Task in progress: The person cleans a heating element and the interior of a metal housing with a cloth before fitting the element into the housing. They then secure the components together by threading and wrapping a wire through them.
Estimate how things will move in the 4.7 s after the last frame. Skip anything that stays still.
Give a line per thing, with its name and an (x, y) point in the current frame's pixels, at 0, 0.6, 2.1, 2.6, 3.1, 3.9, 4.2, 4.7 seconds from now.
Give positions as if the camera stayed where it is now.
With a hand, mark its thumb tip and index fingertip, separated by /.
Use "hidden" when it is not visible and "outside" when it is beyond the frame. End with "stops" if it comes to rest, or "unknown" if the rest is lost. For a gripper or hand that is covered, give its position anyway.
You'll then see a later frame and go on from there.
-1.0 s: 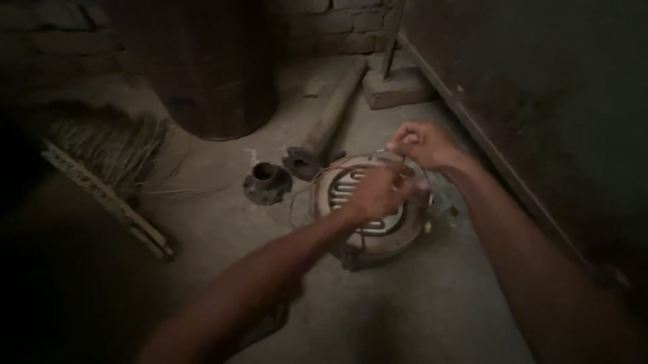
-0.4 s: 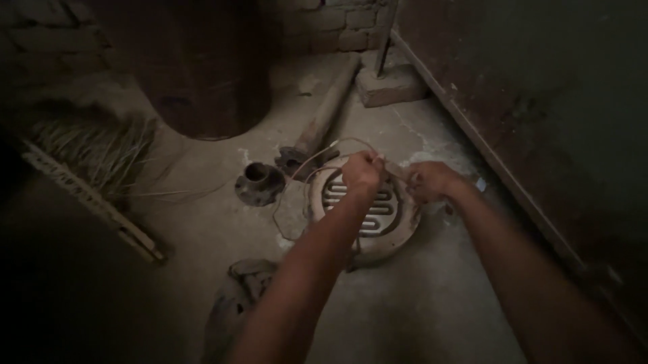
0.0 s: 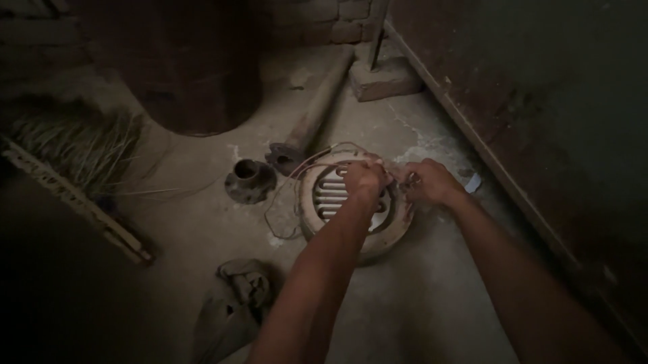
thin reddish wire: (344, 146) (344, 157) (347, 159) (353, 163) (347, 163) (340, 160) stops
left hand: (384, 163)/(378, 172) (400, 180)/(397, 181) (368, 181)/(373, 175) (339, 182)/(318, 156) (332, 207)/(302, 197) (283, 193)/(280, 191) (295, 196)/(294, 190) (301, 193)/(304, 185)
right hand: (408, 200)/(404, 181) (408, 199)/(419, 187) (413, 202)/(417, 207) (403, 196)/(426, 204) (386, 204)/(422, 187) (390, 201)/(423, 175) (381, 186)/(385, 165) (371, 177)/(371, 172)

